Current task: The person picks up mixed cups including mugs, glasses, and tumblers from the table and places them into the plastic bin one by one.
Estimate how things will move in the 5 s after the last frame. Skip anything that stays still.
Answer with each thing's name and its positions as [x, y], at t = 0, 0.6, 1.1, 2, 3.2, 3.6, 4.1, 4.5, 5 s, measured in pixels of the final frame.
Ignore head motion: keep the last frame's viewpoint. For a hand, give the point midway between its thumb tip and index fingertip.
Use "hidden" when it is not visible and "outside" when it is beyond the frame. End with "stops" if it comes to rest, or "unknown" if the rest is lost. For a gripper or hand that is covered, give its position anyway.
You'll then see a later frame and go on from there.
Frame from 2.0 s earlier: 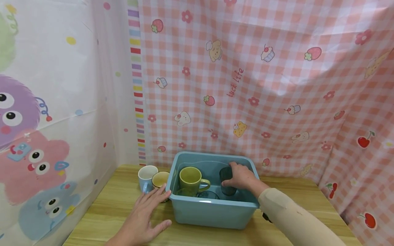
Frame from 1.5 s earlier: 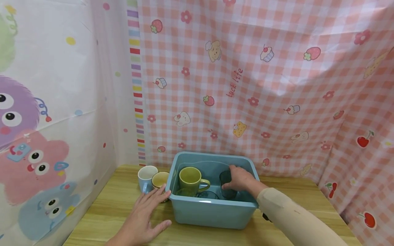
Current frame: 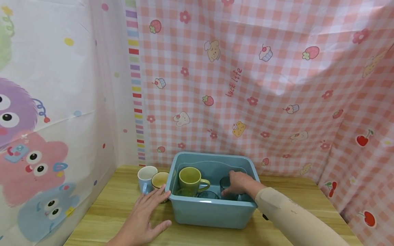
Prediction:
dark teal glass tumbler: [228, 189] [227, 188] [225, 187] [219, 184] [217, 183] [214, 182] [213, 182] [209, 183] [209, 182]
right hand: [224, 181] [225, 185] [225, 188] [222, 180] [221, 178] [218, 182] [218, 178] [214, 180] [216, 177]

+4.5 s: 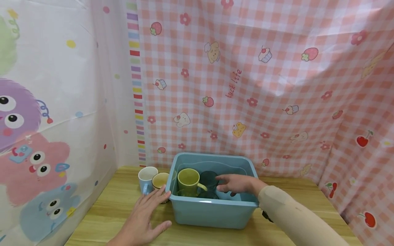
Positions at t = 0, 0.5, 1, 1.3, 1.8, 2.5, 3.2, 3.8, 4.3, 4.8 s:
left hand: [172, 202] [172, 202] [172, 203] [172, 203] [172, 203] [172, 203] [158, 192] [150, 189] [149, 187] [146, 185]
right hand: [214, 181] [216, 177] [223, 175] [233, 173] [252, 187] [255, 199] [253, 202] stops

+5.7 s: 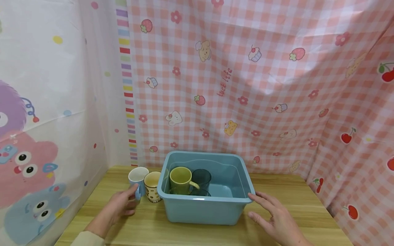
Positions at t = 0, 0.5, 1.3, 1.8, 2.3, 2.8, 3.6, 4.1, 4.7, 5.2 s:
light blue mug with white interior: [139, 180] [135, 189] [134, 193] [133, 187] [129, 180] [127, 172] [128, 164] [133, 156] [143, 148] [155, 145]
left hand: [138, 185] [132, 192] [127, 194] [125, 189] [120, 181] [117, 174] [118, 167] [121, 160] [132, 153] [145, 149]

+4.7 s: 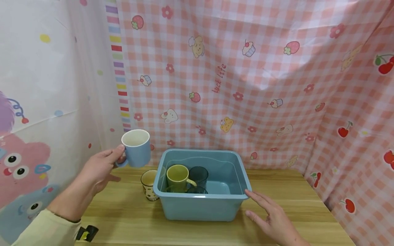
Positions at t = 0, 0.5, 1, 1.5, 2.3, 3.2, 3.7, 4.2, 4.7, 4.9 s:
light blue mug with white interior: [137, 148] [149, 144] [164, 145] [178, 150] [205, 163] [221, 176] [226, 179] [231, 183] stops
left hand: [127, 153] [139, 148] [153, 147] [169, 150] [193, 158] [209, 170] [214, 175] [218, 179] [217, 182] [216, 183]

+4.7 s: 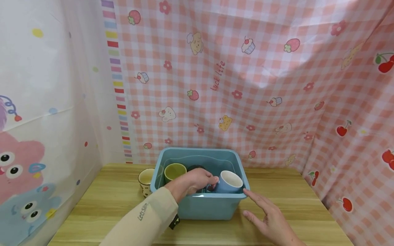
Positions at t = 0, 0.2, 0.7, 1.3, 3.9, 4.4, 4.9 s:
light blue mug with white interior: [229, 184] [229, 184] [228, 186] [229, 187] hidden [223, 192] [223, 192]
left hand: [215, 181] [214, 183] [213, 185] [212, 189] unknown

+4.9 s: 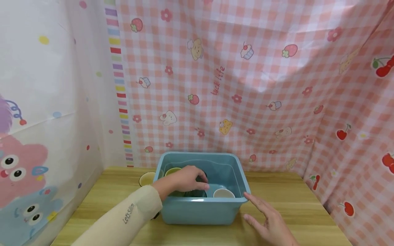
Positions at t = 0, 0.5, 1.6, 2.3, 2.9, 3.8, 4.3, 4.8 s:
cream patterned mug: [147, 181] [147, 181] [147, 181] [147, 181] [147, 181] [146, 192] stops
left hand: [207, 184] [195, 173] [177, 168] [154, 161] [150, 165] [159, 170] [162, 172] [163, 174]

